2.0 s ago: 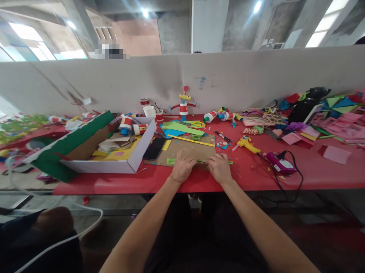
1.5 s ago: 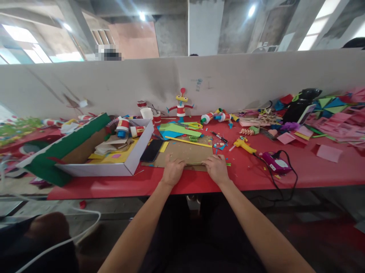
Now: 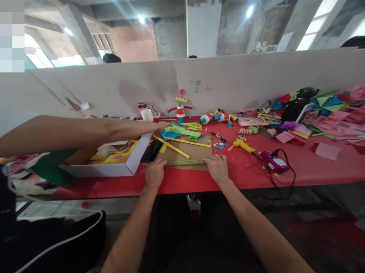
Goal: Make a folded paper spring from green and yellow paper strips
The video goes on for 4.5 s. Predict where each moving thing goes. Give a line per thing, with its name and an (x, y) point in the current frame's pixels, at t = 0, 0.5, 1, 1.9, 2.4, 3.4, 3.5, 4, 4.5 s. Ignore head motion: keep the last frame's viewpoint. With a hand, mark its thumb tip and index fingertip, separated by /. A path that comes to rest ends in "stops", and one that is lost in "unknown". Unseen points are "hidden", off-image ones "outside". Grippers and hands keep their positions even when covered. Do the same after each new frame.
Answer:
yellow paper strip: (172, 146) (172, 146) (172, 146) (173, 147) (172, 152) (187, 158) (187, 157) (192, 150) (193, 149)
left hand: (162, 164)/(167, 163) (169, 163)/(173, 159) (184, 164)/(187, 166) (186, 165)/(188, 167) (186, 164)/(189, 164) (170, 149)/(167, 150) (168, 149)/(165, 150) (191, 179)/(191, 176) (207, 220)/(207, 210)
right hand: (206, 161)/(203, 162) (206, 161)/(203, 162) (206, 163)/(204, 163) (187, 156)/(189, 154) (199, 153)/(195, 151) (218, 170)/(217, 170) (219, 169)/(219, 168) (215, 151)/(213, 147) (212, 162)/(209, 162)

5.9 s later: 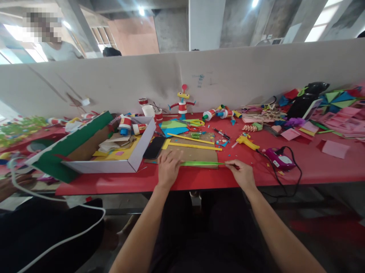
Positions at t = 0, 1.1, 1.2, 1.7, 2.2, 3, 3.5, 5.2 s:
yellow hot glue gun: (246, 141) (246, 141) (246, 141) (246, 141) (246, 141) (246, 141) (244, 140) (226, 151)
left hand: (180, 161)/(184, 154) (179, 163)/(182, 164) (178, 163)/(181, 163) (169, 162)/(173, 161) (167, 166)/(173, 163) (186, 162)/(192, 157) (189, 160)/(191, 158) (190, 161)/(190, 164)
right hand: (227, 164)/(225, 164) (205, 161)/(203, 163) (208, 160)/(206, 162) (216, 159)/(212, 159) (218, 163)/(211, 160) (215, 161)/(208, 158) (249, 147)/(247, 142) (222, 154)/(224, 158)

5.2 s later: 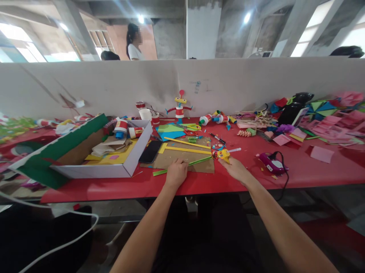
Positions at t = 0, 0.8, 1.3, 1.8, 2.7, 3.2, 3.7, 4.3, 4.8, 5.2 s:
green paper strip: (186, 165) (185, 165) (187, 163) (200, 173) (186, 169) (182, 157) (197, 164) (185, 165) stops
yellow hot glue gun: (223, 155) (234, 153) (240, 151) (243, 155) (243, 155) (243, 155) (243, 155) (238, 152) (238, 151) (211, 163)
left hand: (187, 165)/(188, 168) (184, 167)/(189, 166) (186, 165)/(188, 164) (195, 176)/(198, 177) (180, 170)/(186, 167) (185, 169)/(181, 159) (192, 170)/(192, 172) (179, 170)/(181, 164) (174, 168)/(179, 166) (175, 170)/(180, 166)

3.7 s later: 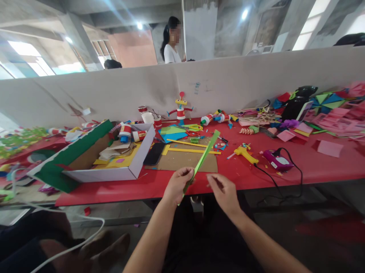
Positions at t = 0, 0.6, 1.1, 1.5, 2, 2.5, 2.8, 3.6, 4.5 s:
green paper strip: (200, 164) (188, 166) (188, 164) (187, 165) (187, 166) (187, 166) (187, 166) (189, 165) (207, 169)
yellow hot glue gun: (244, 153) (240, 150) (240, 149) (213, 162) (202, 164) (211, 158) (219, 153) (226, 154) (244, 154)
left hand: (194, 170)/(194, 172) (182, 171)/(184, 165) (178, 169)/(182, 167) (179, 170)/(183, 167) (181, 171)/(185, 167) (180, 171)/(185, 168) (180, 171)/(184, 168) (179, 171)/(184, 168) (192, 180)/(198, 179)
right hand: (210, 179)/(207, 178) (242, 155)/(243, 149) (241, 154)/(244, 148) (212, 168)/(211, 171) (201, 168)/(203, 175) (211, 160)/(214, 168) (217, 157)/(220, 165) (223, 157)/(224, 158) (199, 176)/(200, 176)

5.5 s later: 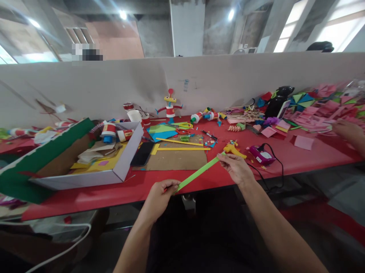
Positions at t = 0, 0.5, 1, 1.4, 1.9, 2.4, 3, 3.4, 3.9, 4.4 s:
green paper strip: (198, 172) (181, 178) (177, 151) (172, 164) (181, 170) (147, 169) (158, 158) (175, 157) (179, 158) (179, 158)
yellow paper strip: (184, 149) (184, 149) (184, 149) (184, 149) (184, 149) (184, 149) (184, 147) (179, 143) (170, 163) (168, 160)
left hand: (179, 185)/(183, 185) (166, 177)/(174, 179) (179, 171)/(152, 162) (188, 168)/(185, 170) (150, 160)/(150, 160) (176, 165)/(176, 167) (170, 166)/(164, 157) (184, 162)/(177, 157) (168, 157)/(167, 159) (186, 171)/(185, 169)
right hand: (217, 156)/(220, 156) (214, 173)/(211, 172) (209, 165)/(208, 167) (198, 176)/(197, 181) (213, 177)/(213, 183) (201, 173)/(201, 179) (207, 151)/(205, 151) (205, 159)/(204, 158) (200, 174)/(199, 175) (196, 174)/(196, 176)

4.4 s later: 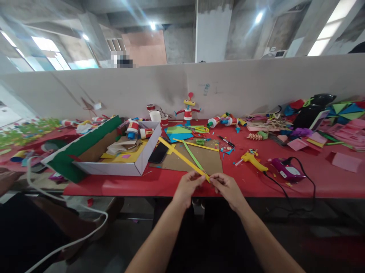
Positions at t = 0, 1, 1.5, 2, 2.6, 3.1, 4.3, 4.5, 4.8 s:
green paper strip: (195, 159) (196, 161) (195, 161) (186, 156) (166, 142) (155, 160) (179, 150) stops
yellow paper strip: (185, 160) (121, 148) (88, 142) stops
yellow paper strip: (196, 145) (196, 145) (196, 145) (196, 145) (195, 144) (204, 137) (209, 147) stops
yellow hot glue gun: (253, 160) (253, 160) (253, 160) (253, 160) (253, 160) (253, 160) (245, 153) (227, 166) (222, 167)
right hand: (211, 179)/(210, 180) (210, 178)/(208, 175) (212, 176)/(210, 175) (209, 180)/(204, 174) (215, 150)/(214, 150) (213, 156)/(212, 155) (243, 161)/(240, 158) (226, 169)/(224, 176) (222, 170)/(223, 180)

